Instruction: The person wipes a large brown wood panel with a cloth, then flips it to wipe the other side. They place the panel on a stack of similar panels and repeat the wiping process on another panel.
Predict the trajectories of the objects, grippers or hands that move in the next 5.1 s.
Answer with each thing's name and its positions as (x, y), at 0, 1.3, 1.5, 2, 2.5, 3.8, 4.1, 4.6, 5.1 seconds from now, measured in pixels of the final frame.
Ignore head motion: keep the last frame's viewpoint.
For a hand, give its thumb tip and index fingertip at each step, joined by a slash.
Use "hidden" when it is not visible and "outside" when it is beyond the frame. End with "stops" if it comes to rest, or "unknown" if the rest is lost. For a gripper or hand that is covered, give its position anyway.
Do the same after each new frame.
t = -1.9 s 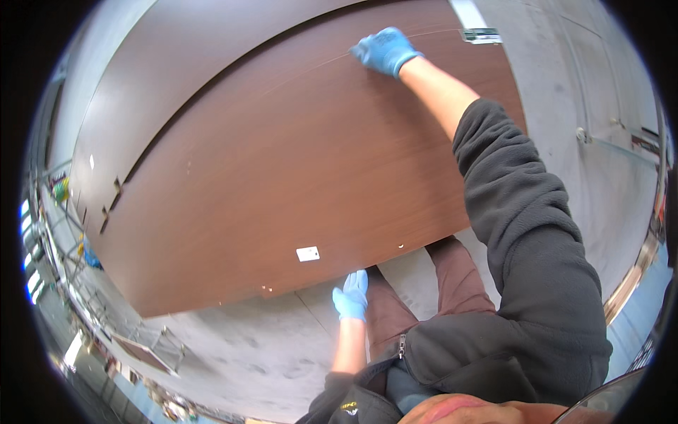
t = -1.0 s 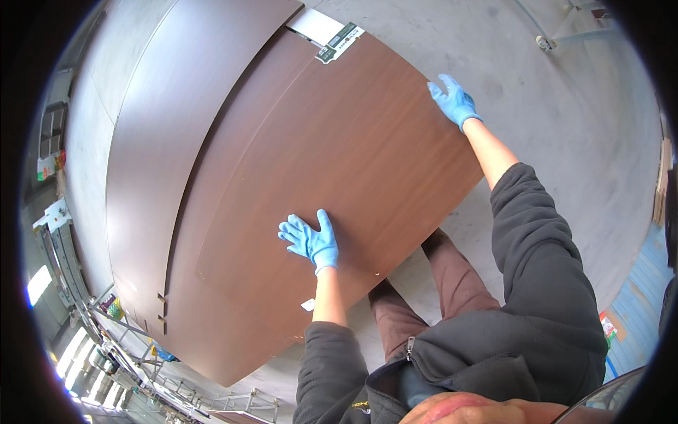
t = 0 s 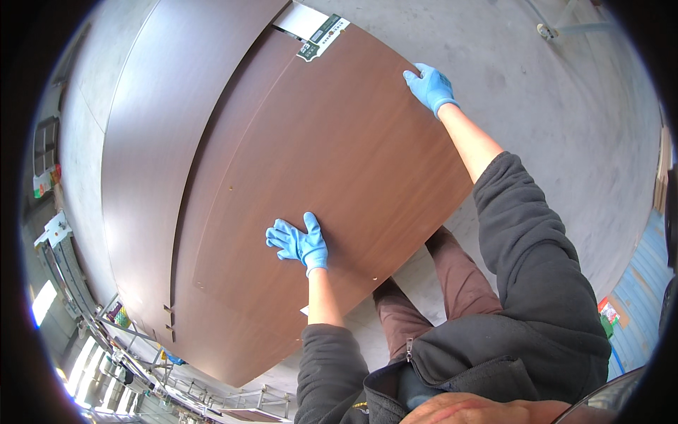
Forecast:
brown wood panel with green corner label: (323, 173) (356, 182) (353, 182) (355, 179) (354, 181) (319, 205) (320, 204) (326, 196) (325, 210)
left hand: (309, 215)/(279, 224) (289, 210)/(261, 221) (289, 211)/(261, 222) (292, 213)/(265, 225) (295, 217)/(262, 228) (325, 318)/(330, 309) (325, 324)/(328, 311) (337, 318)/(333, 306) (340, 316)/(341, 305)
right hand: (406, 72)/(413, 69) (485, 140)/(483, 132) (482, 138)/(478, 133) (483, 137)/(479, 130) (482, 138)/(480, 131) (512, 124)/(510, 119) (514, 127)/(512, 122) (408, 192)/(395, 177) (352, 280)/(332, 265)

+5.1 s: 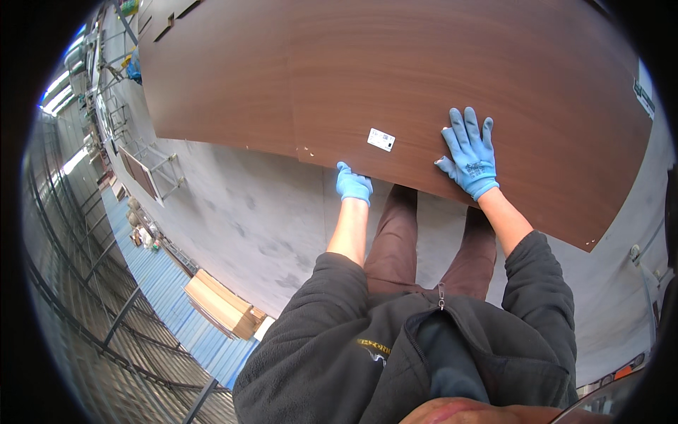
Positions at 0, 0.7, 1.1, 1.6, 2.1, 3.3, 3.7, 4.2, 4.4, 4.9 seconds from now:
brown wood panel with green corner label: (482, 95) (476, 87) (465, 86) (465, 86) (465, 86) (574, 132) (585, 143) (585, 139) (579, 132) (578, 136)
left hand: (343, 165)/(353, 157) (321, 146)/(299, 121) (293, 148)/(275, 130) (296, 178)/(277, 165) (315, 181)/(295, 165) (595, 170)/(603, 138) unknown
right hand: (440, 160)/(446, 129) (448, 159)/(458, 131) (446, 158)/(459, 131) (447, 159)/(462, 134) (444, 163)/(452, 134) (600, 213)/(603, 209) (604, 209)/(609, 204) (608, 208)/(612, 205) stops

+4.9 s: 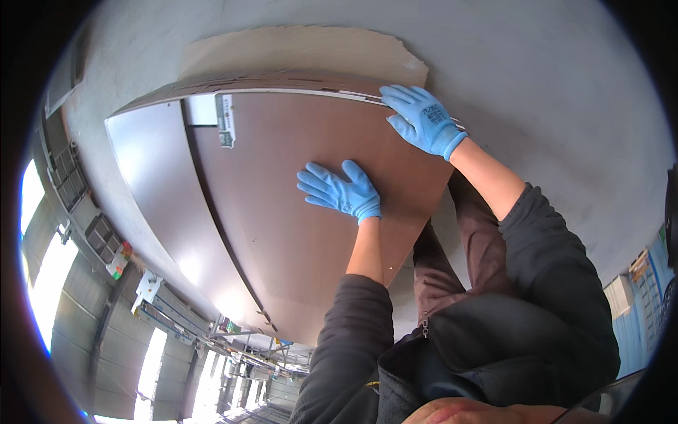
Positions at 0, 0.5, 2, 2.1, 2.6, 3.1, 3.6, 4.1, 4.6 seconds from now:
brown wood panel with green corner label: (320, 196) (335, 201) (348, 195) (342, 198) (342, 196) (343, 193) (345, 194) (349, 190) (367, 180)
right hand: (395, 114)/(391, 94) (463, 149)/(465, 132) (440, 162)/(448, 145) (439, 163)/(443, 152) (457, 154)/(457, 118) (442, 155)/(430, 142) (443, 153)/(431, 140) (449, 151)/(433, 138) (460, 128)/(454, 112)

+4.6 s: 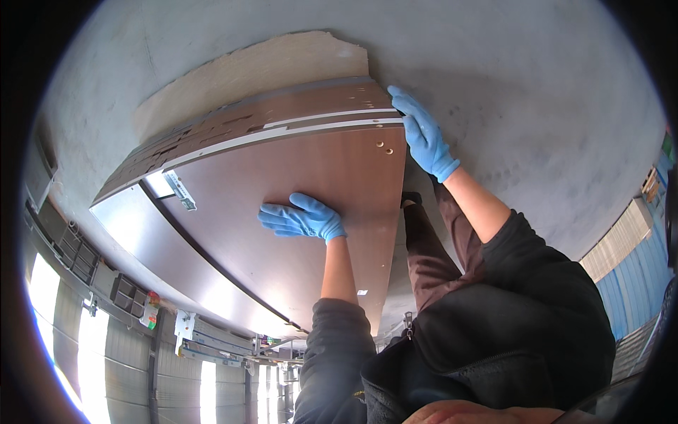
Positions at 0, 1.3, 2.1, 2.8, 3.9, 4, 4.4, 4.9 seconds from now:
brown wood panel with green corner label: (299, 226) (264, 249) (288, 278) (326, 312) (343, 346) (343, 346) (343, 346) hidden
right hand: (400, 118)/(391, 100) (367, 129)/(363, 109) (351, 144)/(328, 125) (358, 270)/(325, 273) (381, 351)/(379, 343) (386, 364)/(389, 357) (391, 380)/(393, 373) (388, 377)/(391, 374)

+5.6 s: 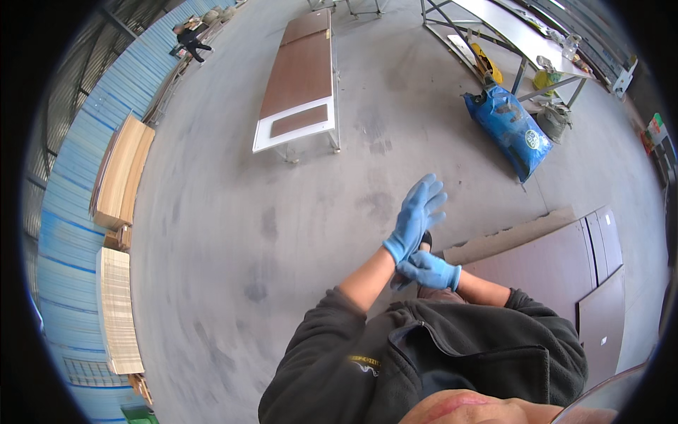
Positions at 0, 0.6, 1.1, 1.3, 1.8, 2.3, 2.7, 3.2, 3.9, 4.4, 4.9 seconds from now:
brown wood panel with white sticker: (307, 25) (307, 25) (307, 25) (307, 25) (307, 25) (307, 25) (307, 25) (312, 22) (309, 23) (307, 19) (314, 5)
left hand: (421, 182)/(431, 175) (375, 73)/(370, 74) (380, 25)/(378, 27) (370, 17)/(369, 20) (356, 19)/(354, 24) (346, 12)/(343, 17) (325, 34)/(329, 39) (318, 40)/(326, 45) (317, 39)/(326, 42) (312, 36)/(321, 43) (303, 26)/(306, 34)
right hand: (398, 266)/(395, 277) (359, 89)/(367, 95) (363, 32)/(367, 36) (358, 21)/(360, 24) (348, 15)/(350, 18) (343, 4)/(345, 6) (342, 9)/(345, 12) (339, 12)/(341, 14) (325, 18)/(329, 19) (321, 13)/(327, 13) outside/(343, 0)

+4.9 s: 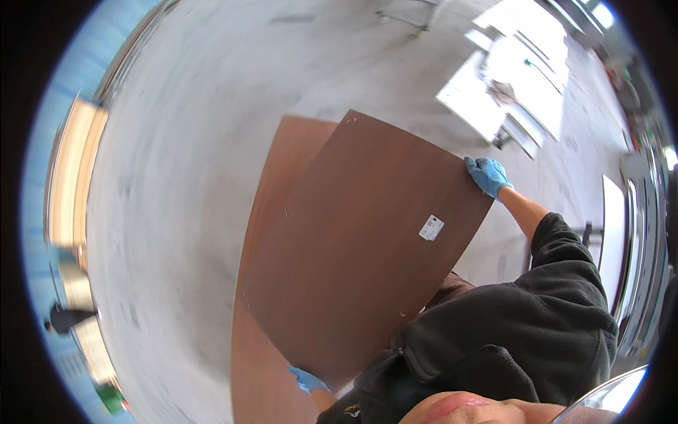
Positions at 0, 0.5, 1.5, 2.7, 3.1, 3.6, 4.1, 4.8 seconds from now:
brown wood panel with white sticker: (355, 238) (465, 265) (555, 399) outside outside (510, 421) outside outside
left hand: (285, 364)/(291, 364) (270, 305)/(272, 304) (610, 289)/(599, 275) (576, 392)/(567, 385) (562, 398)/(555, 392) (559, 397)/(554, 390) (546, 416)/(555, 410) (542, 420)/(552, 415)
right hand: (466, 159)/(476, 174) (562, 302)/(552, 307) outside outside outside outside outside outside

